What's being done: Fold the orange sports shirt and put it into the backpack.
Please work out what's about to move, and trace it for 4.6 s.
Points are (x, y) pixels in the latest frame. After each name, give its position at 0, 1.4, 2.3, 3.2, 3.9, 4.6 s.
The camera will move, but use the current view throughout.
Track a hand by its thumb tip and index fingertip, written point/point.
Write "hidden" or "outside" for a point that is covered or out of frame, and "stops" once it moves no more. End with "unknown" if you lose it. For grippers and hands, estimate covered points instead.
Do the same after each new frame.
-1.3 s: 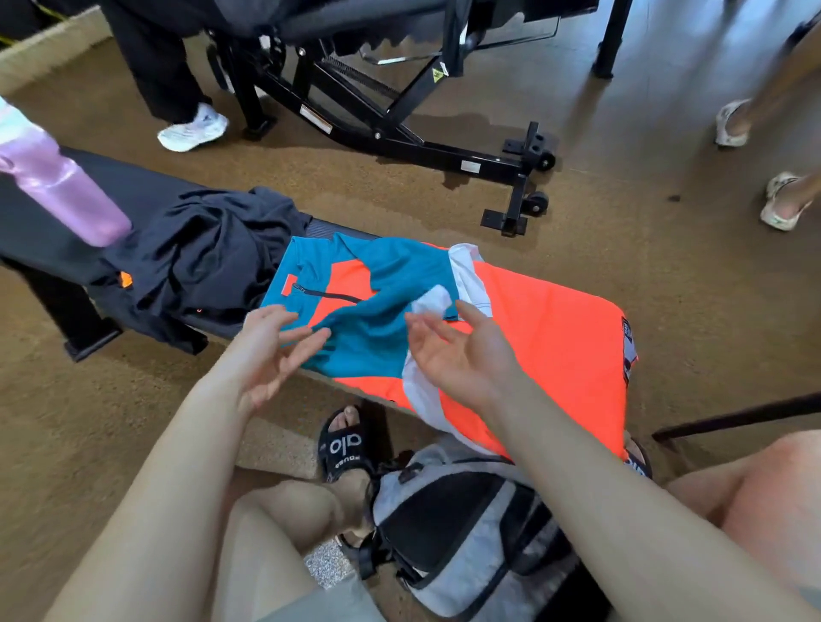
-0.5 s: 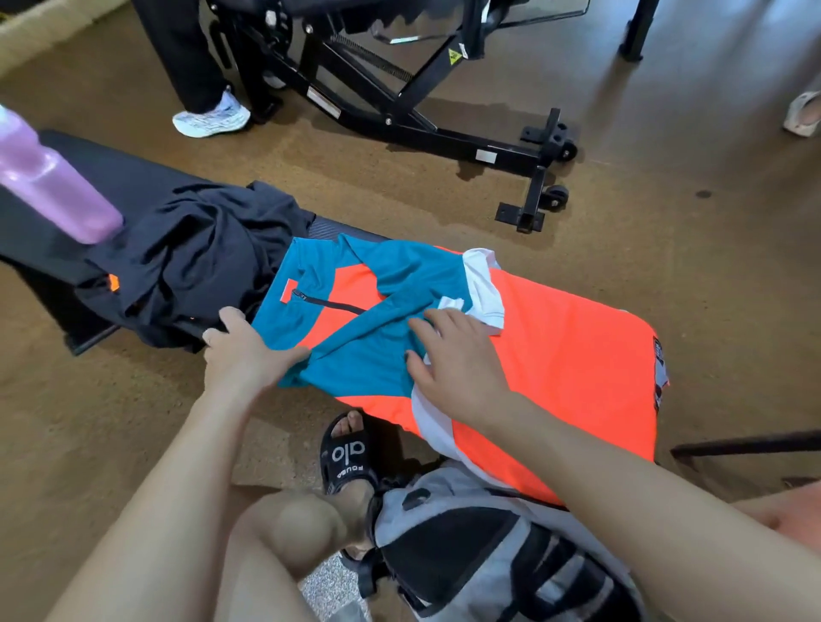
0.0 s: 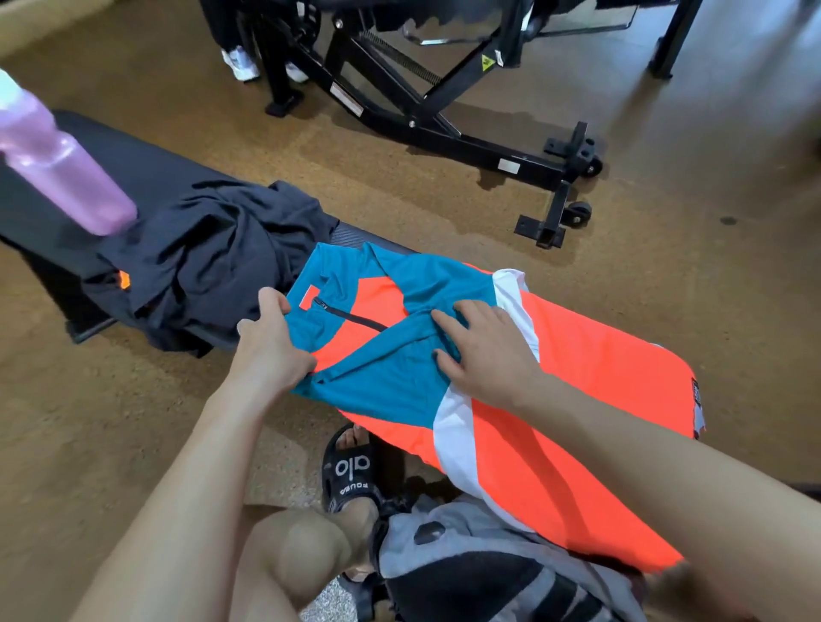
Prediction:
orange, teal and white sports shirt: (494, 391) (457, 362) (586, 420) (614, 437) (583, 428) (483, 381)
left hand: (306, 361)/(284, 319) (269, 271)/(250, 246) (718, 545)/(711, 500) (521, 425)/(502, 419) (472, 416)/(455, 404) (351, 358)/(338, 348)
right hand: (440, 350)/(442, 316) (363, 202)/(350, 193) (722, 407)/(684, 397) (706, 404)/(700, 389) (541, 316)/(519, 303) (413, 245)/(402, 241)

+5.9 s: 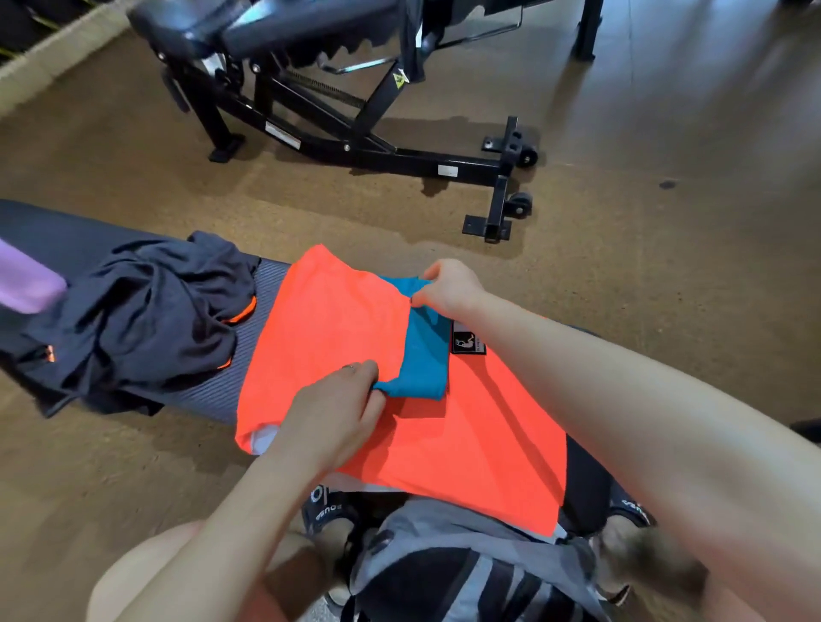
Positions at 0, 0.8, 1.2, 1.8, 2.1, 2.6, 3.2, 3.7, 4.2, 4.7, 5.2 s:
orange, teal and white sports shirt: (391, 378) (429, 389) (435, 388) (430, 388) (431, 380) (430, 396) (434, 405) (430, 408) (425, 409) (429, 410) (428, 417)
left hand: (383, 390)/(371, 395) (507, 489)/(486, 465) (511, 494)/(480, 470) (348, 373)/(312, 363) (312, 422)/(283, 428) (319, 462)/(320, 476) (315, 459)/(342, 457) (318, 461)/(344, 460) (334, 474)/(333, 475) (309, 477)/(323, 477) (294, 486)/(289, 470)
right hand: (413, 303)/(425, 283) (538, 341)/(548, 312) (545, 332)/(549, 309) (521, 312)/(544, 294) (446, 489)/(420, 420) (546, 517)/(488, 454) (411, 541)/(402, 504) (365, 509)/(371, 504) (536, 557)/(541, 554) (535, 547)/(529, 555) (558, 555)/(568, 543)

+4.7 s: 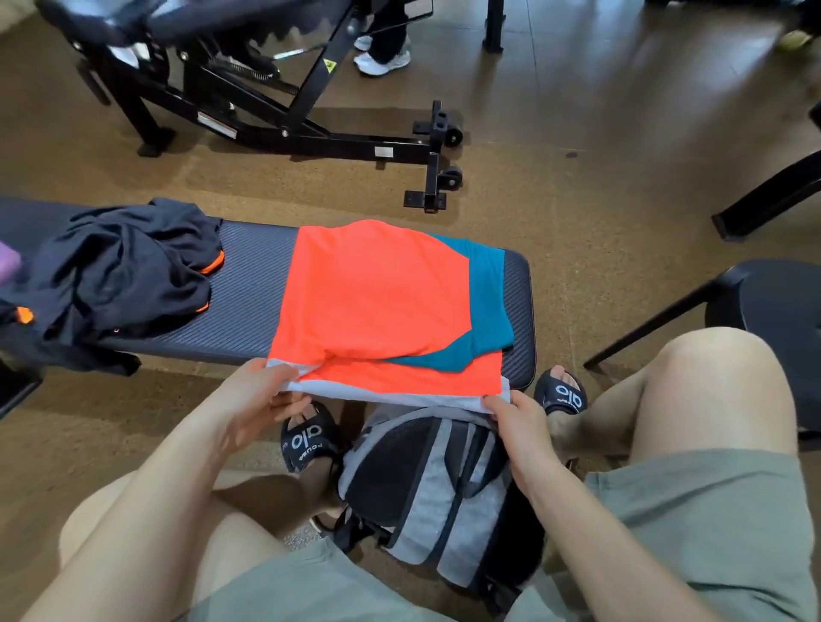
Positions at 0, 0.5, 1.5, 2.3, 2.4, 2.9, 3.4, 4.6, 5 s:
orange, teal and white sports shirt: (391, 312) (392, 317) (392, 325) (386, 337) (387, 333) (396, 282) (392, 283) (399, 310) (399, 316)
left hand: (298, 378)/(309, 377) (285, 389)/(279, 376) (268, 404)/(263, 402) (247, 424)/(272, 391) (245, 411)/(268, 401) (266, 248)/(278, 247) (316, 214)/(304, 235) (299, 311)/(273, 292) (330, 266)/(322, 260)
right hand: (485, 403)/(481, 411) (503, 407)/(509, 397) (512, 418)/(509, 403) (520, 452)/(503, 449) (520, 451)/(504, 432) (514, 256)/(515, 264) (472, 233)/(475, 238) (489, 320)/(510, 291) (470, 274)/(468, 267)

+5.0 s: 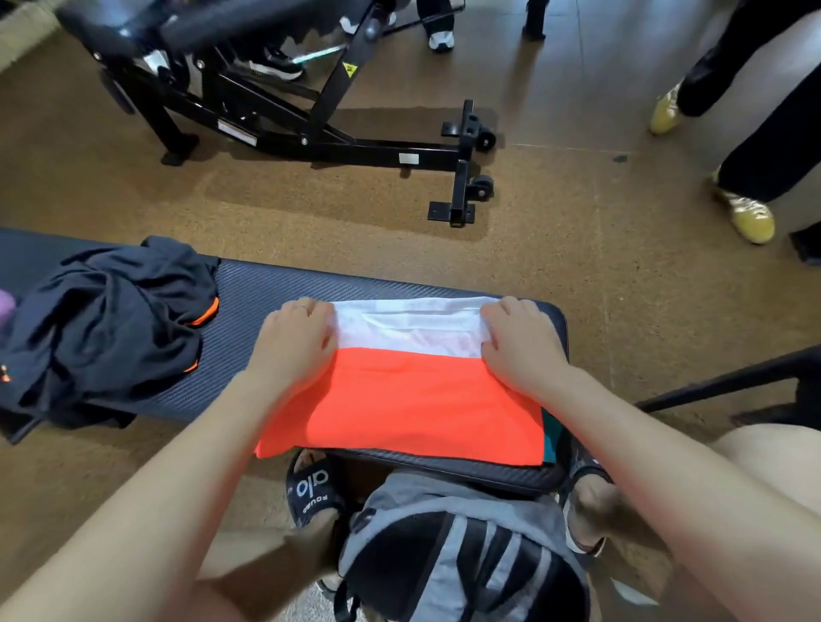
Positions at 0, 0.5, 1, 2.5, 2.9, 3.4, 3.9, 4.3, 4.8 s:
orange, teal and white sports shirt: (408, 385) (408, 382) (414, 376) (401, 370) (404, 385) (427, 417) (436, 452) (393, 412) (373, 394)
left hand: (329, 325)/(323, 314) (310, 309)/(310, 303) (395, 347)/(389, 306) (479, 474)/(468, 398) (478, 492)/(477, 423) (452, 525)/(463, 495) (458, 564)/(471, 511) (375, 447)/(386, 456) (318, 391)/(342, 403)
right hand: (494, 339)/(492, 327) (500, 302)/(501, 303) (498, 300)/(499, 287) (501, 368)/(532, 329) (507, 421)/(537, 403) (518, 501)/(519, 503) (522, 489)/(510, 471) (452, 351)/(461, 349) (383, 313)/(408, 300)

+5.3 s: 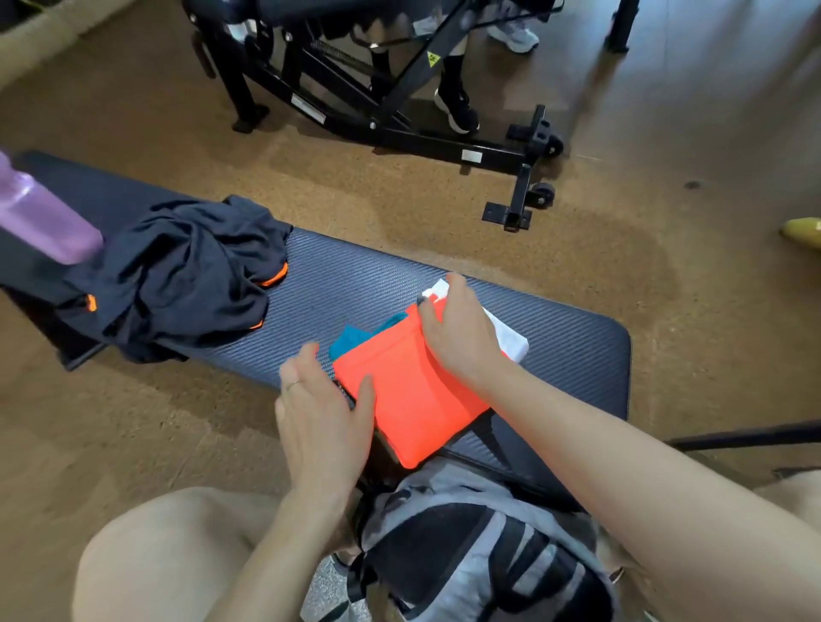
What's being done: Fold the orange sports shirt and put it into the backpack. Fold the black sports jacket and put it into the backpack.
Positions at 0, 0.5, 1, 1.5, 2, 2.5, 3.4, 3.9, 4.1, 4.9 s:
orange, teal and white sports shirt: (421, 378) (435, 373) (434, 374) (399, 372) (400, 372) (415, 398) (578, 440) (483, 517) (445, 572) (481, 531)
grey and black backpack: (485, 554) (485, 554) (485, 554) (485, 554) (485, 554) (485, 554) (492, 602) outside outside outside
left hand: (363, 372)/(323, 349) (407, 377)/(386, 335) (399, 362)/(368, 331) (358, 373)/(344, 361) (397, 379)/(385, 394) (415, 390)/(405, 381) (488, 589)/(492, 563) outside outside (458, 605)/(464, 570)
right hand: (425, 299)/(442, 287) (463, 324)/(472, 284) (480, 348)/(484, 336) (401, 433)/(394, 357) (381, 456)/(392, 392) (452, 403)/(465, 367) (561, 469)/(584, 436) (494, 562)/(494, 511) (476, 608)/(469, 566) (493, 558)/(493, 546)

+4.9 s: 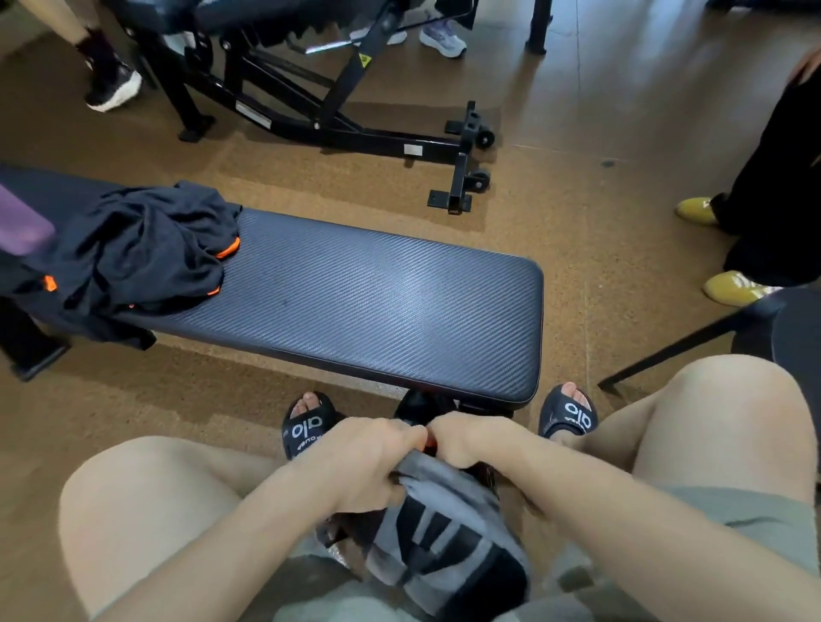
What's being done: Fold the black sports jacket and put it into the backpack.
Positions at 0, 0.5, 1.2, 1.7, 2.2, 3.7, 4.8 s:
black sports jacket with orange trim: (139, 254) (139, 254) (231, 289) (327, 302) (396, 327) (383, 224) (373, 307)
grey and black backpack: (443, 536) (433, 487) stops
left hand: (405, 482)/(406, 452) (235, 271)/(195, 232) (410, 324)/(395, 325) (428, 338)/(416, 329) (333, 327)/(290, 275) (185, 42)/(177, 23) (238, 337)/(249, 319)
right hand: (440, 460)/(442, 455) (351, 282)/(344, 278) (380, 293)/(380, 298) (471, 264)/(454, 266) (570, 274)/(559, 264) (425, 4)/outside (404, 392)/(407, 360)

